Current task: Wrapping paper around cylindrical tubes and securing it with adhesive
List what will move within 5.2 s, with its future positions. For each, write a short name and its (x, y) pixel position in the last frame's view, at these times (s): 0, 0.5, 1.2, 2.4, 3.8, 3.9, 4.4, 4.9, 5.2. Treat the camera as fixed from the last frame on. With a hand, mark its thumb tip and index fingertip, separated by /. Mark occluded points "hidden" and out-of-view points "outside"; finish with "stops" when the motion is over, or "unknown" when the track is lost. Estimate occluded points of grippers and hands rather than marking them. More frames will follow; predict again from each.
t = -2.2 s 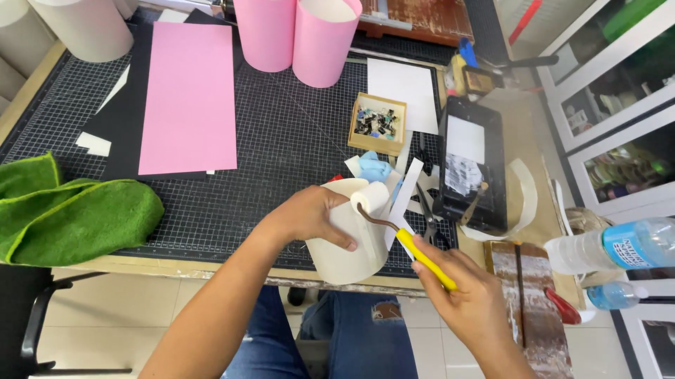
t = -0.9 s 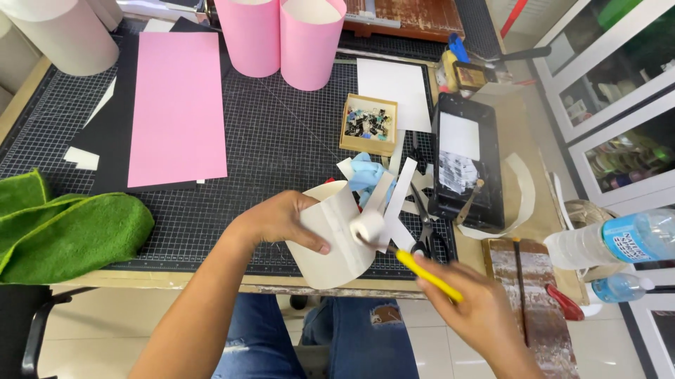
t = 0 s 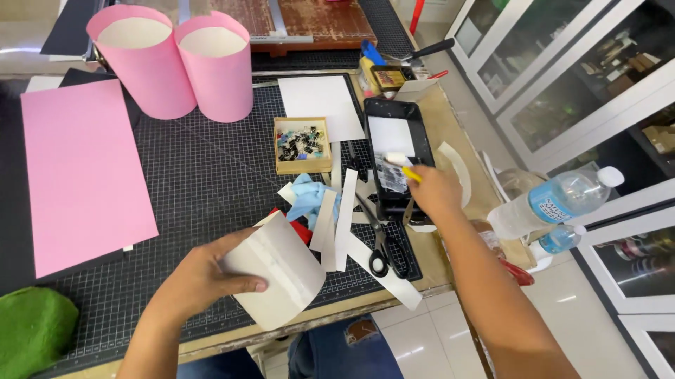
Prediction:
white cardboard tube: (274, 272) (278, 271) (280, 273) (252, 283) (265, 285) (266, 288) (259, 287) (249, 284) (250, 290)
yellow-handled glue roller: (406, 171) (413, 158) (407, 158) (332, 324) (335, 302) (320, 274) (321, 278) (325, 293) (315, 270)
left hand: (264, 287)/(267, 233) (261, 275)/(260, 250) (238, 230)/(244, 214) (197, 238)/(196, 221) (221, 236)/(222, 216) (222, 239)/(223, 220) (210, 240)/(208, 218) (196, 239)/(193, 220) (202, 240)/(198, 218)
right hand: (411, 180)/(411, 170) (418, 168)/(417, 160) (412, 165)/(412, 160) (360, 354)/(346, 314) (363, 329)/(342, 300) (343, 304)/(333, 274) (345, 309)/(335, 273) (351, 324)/(339, 289) (336, 300)/(329, 267)

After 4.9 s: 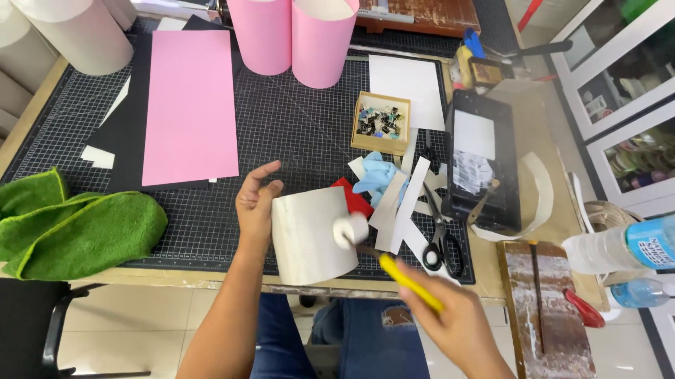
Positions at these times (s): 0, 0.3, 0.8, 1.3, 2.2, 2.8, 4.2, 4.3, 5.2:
white cardboard tube: (313, 236) (313, 241) (309, 241) (299, 241) (284, 244) (292, 254) (283, 244) (285, 244) (274, 227)
yellow-handled glue roller: (386, 261) (381, 238) (377, 231) (370, 232) (476, 226) (475, 161) (491, 190) (484, 168) (361, 271)
left hand: (278, 183)/(279, 165) (282, 185)/(283, 165) (279, 187)/(280, 169) (269, 190)/(270, 172) (249, 189)/(242, 174) (260, 194)/(255, 175) (240, 178)/(235, 182) (241, 176)/(243, 180) (224, 172)/(216, 158)
right hand: (405, 296)/(400, 261) (395, 271)/(394, 239) (389, 259)/(390, 231) (383, 262)/(381, 233) (491, 259)/(499, 232) (478, 171)/(480, 163) (502, 194)/(499, 191) (493, 178)/(493, 169) (385, 309)/(379, 269)

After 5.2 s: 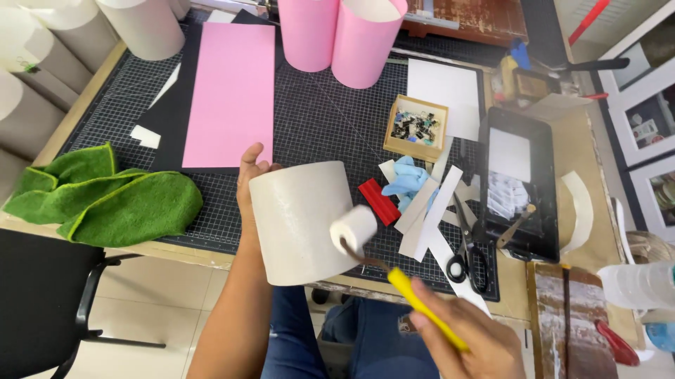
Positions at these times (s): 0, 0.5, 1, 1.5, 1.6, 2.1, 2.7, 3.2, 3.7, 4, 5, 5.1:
white cardboard tube: (306, 222) (284, 222) (273, 232) (285, 255) (293, 260) (302, 261) (297, 247) (291, 228) (302, 237) (313, 245) (321, 234) (322, 229)
yellow-handled glue roller: (395, 276) (391, 303) (391, 312) (392, 285) (398, 258) (404, 262) (399, 311) (392, 308) (391, 271) (398, 262) (412, 285) (399, 284)
left hand: (265, 163)/(259, 149) (245, 164)/(228, 145) (231, 166)/(216, 143) (250, 178)/(240, 157) (259, 183)/(249, 159) (265, 187)/(262, 170) (255, 178)/(251, 164) (239, 166)/(230, 152) (259, 173)/(254, 161) (277, 182)/(276, 165) (295, 182)/(304, 172) (300, 182)/(308, 173)
right hand: (416, 317)/(415, 276) (417, 338)/(413, 297) (417, 347)/(411, 303) (415, 335)/(412, 285) (417, 305)/(427, 261) (424, 311)/(430, 268) (422, 347)/(418, 306) (411, 345)/(410, 307) (407, 316)/(412, 282) (412, 305)/(419, 273) (424, 326)/(431, 292) (411, 325)/(416, 290)

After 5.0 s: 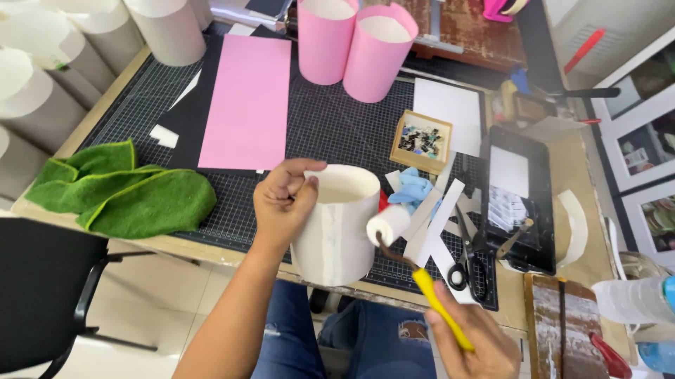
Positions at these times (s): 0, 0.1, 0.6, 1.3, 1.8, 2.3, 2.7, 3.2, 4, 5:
white cardboard tube: (335, 226) (336, 222) (332, 211) (325, 206) (338, 219) (320, 203) (331, 216) (334, 215) (331, 207) (304, 196)
yellow-handled glue roller: (420, 276) (407, 275) (396, 283) (387, 271) (395, 246) (385, 270) (396, 266) (393, 242) (398, 261) (401, 289)
left hand: (313, 178)/(322, 168) (318, 177)/(326, 169) (310, 167)/(320, 152) (314, 167)/(327, 155) (320, 173)/(333, 162) (284, 163)/(287, 142) (298, 170)/(300, 152) (309, 175)/(316, 164) (292, 164)/(293, 150) (247, 150)/(238, 139)
right hand: (431, 314)/(439, 282) (418, 314)/(424, 281) (406, 318)/(412, 288) (397, 305)/(402, 276) (404, 284)/(413, 255) (397, 303)/(402, 278) (411, 299)/(415, 272) (405, 282)/(412, 248) (409, 296)/(417, 271) (417, 323)/(419, 289)

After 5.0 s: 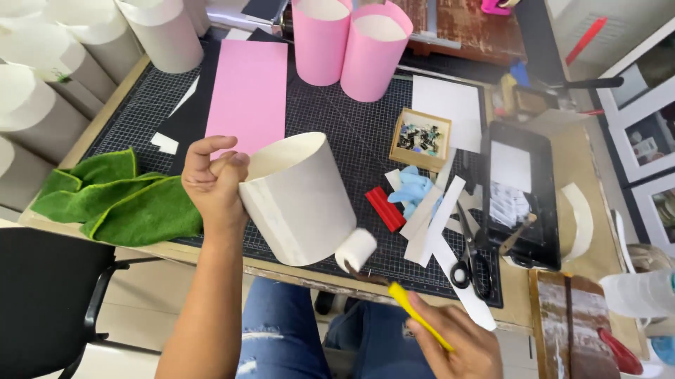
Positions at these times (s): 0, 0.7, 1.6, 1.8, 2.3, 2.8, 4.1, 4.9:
white cardboard tube: (298, 199) (300, 216) (301, 228) (310, 237) (301, 234) (271, 235) (278, 238) (307, 203)
yellow-handled glue roller: (397, 291) (403, 245) (388, 279) (394, 226) (387, 263) (374, 291) (365, 262) (521, 218)
left hand: (240, 155)/(231, 144) (244, 161)/(230, 152) (256, 171)/(248, 161) (270, 176)/(263, 165) (257, 169)/(236, 156) (231, 172)/(207, 159) (240, 171)/(218, 156) (250, 180)/(248, 172)
right hand: (413, 324)/(414, 290) (419, 288)/(429, 255) (406, 316)/(403, 282) (407, 276)/(420, 237) (398, 309)/(410, 277) (394, 328)/(394, 290) (378, 311)/(387, 270) (523, 234)/(531, 220)

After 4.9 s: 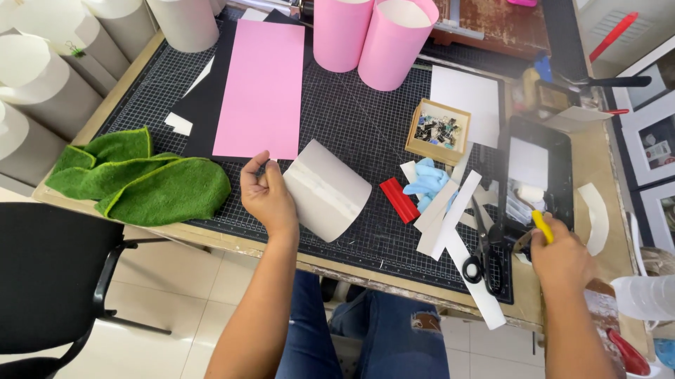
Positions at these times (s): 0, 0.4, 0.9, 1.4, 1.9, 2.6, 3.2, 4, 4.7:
white cardboard tube: (325, 191) (338, 202) (343, 205) (342, 199) (334, 177) (208, 245) (151, 260) (130, 264) (144, 267)
flat pink paper sheet: (263, 88) (263, 88) (263, 88) (263, 88) (263, 88) (263, 88) (260, 88) (242, 90) (241, 90)
black paper sheet: (211, 92) (211, 92) (211, 92) (211, 92) (211, 92) (211, 92) (211, 92) (205, 110) (199, 127)
left hand: (269, 164)/(267, 156) (273, 190)/(276, 182) (285, 212)/(293, 198) (291, 204)/(297, 195) (328, 216)/(335, 210) (203, 297)/(198, 284) (152, 316)/(150, 304) (133, 320)/(133, 319) (143, 323)/(146, 329)
right hand: (539, 231)/(547, 218) (458, 231)/(465, 248) (363, 239)/(383, 240) (361, 222)/(381, 224) (364, 227)/(383, 214) (269, 145)/(304, 137) (264, 145)/(309, 136) (267, 140)/(283, 130) (266, 147)/(285, 125)

